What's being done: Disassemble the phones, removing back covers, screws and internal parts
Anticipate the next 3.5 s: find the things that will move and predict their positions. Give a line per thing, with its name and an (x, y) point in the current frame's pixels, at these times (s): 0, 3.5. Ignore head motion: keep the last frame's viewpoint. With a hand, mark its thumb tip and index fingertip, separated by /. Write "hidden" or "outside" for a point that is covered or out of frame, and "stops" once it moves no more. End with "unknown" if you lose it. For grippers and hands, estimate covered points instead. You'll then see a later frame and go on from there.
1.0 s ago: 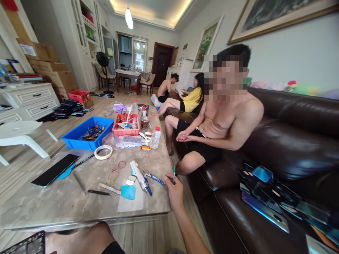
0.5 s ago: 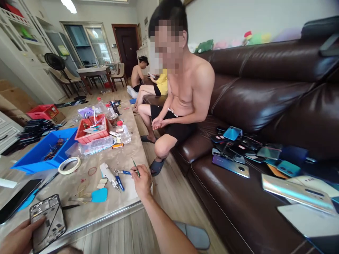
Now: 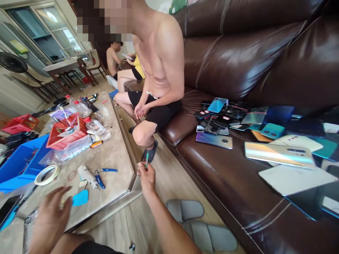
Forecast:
thin green-handled tool: (147, 159) (85, 236)
left hand: (74, 194)/(76, 184) outside/(57, 227)
right hand: (140, 162)/(137, 165) outside

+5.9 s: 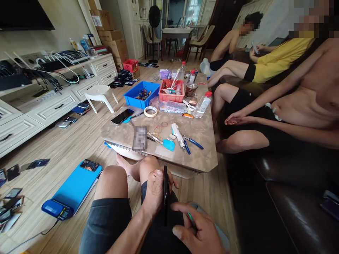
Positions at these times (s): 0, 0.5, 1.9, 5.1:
thin green-handled tool: (191, 218) (195, 241) hidden hidden
black smartphone: (166, 195) (179, 194) (203, 188) hidden
left hand: (162, 169)/(169, 183) (171, 173)/(175, 187) (202, 173)/(195, 162) (134, 139)/(134, 139)
right hand: (172, 227)/(169, 211) (177, 231)/(177, 207) unknown

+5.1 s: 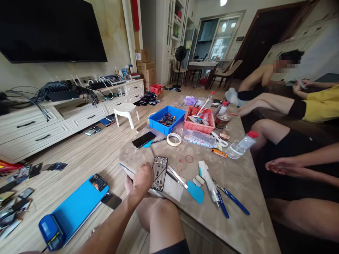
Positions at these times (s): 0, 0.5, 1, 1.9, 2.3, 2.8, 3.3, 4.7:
opened phone chassis with stickered screen: (159, 173) (144, 179) (124, 188) (58, 253) outside outside outside outside
thin green-handled tool: hidden hidden (169, 131) (127, 200) outside outside outside outside

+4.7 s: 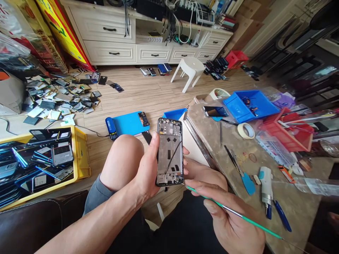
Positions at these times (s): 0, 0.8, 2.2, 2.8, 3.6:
thin green-handled tool: (232, 211) (209, 230) (209, 190) (203, 222) (215, 204)
left hand: (155, 133)/(186, 144) (157, 137)/(174, 142) (161, 141)/(175, 149) (159, 141)/(173, 149) (167, 142)/(180, 149)
right hand: (205, 200)/(195, 191) (186, 196)/(177, 187) (183, 184)/(176, 180) (183, 190)/(177, 182) (189, 186)/(184, 183)

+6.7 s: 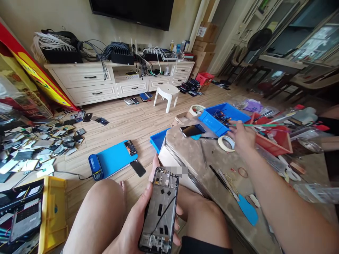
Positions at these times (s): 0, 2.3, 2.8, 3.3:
opened phone chassis with stickered screen: (159, 210) (162, 229) (163, 226) (163, 219)
thin green-handled tool: (257, 126) (202, 198) (211, 204) (206, 202)
left hand: (152, 183)/(180, 200) (157, 187)/(166, 185) (160, 204)/(175, 197) (162, 206)/(171, 192)
right hand: (237, 117)/(225, 122) (183, 190)/(179, 184) (170, 188)/(175, 186) (171, 190)/(176, 188)

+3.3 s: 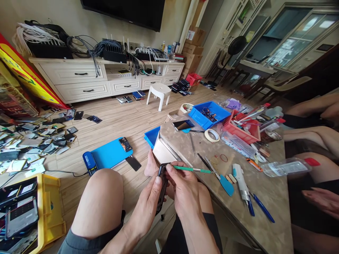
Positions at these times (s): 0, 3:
opened phone chassis with stickered screen: (162, 188) (187, 209)
thin green-handled tool: (193, 169) (235, 167)
left hand: (161, 177)/(167, 171) (181, 192)/(182, 187)
right hand: (167, 165)/(171, 166) (205, 209)/(189, 199)

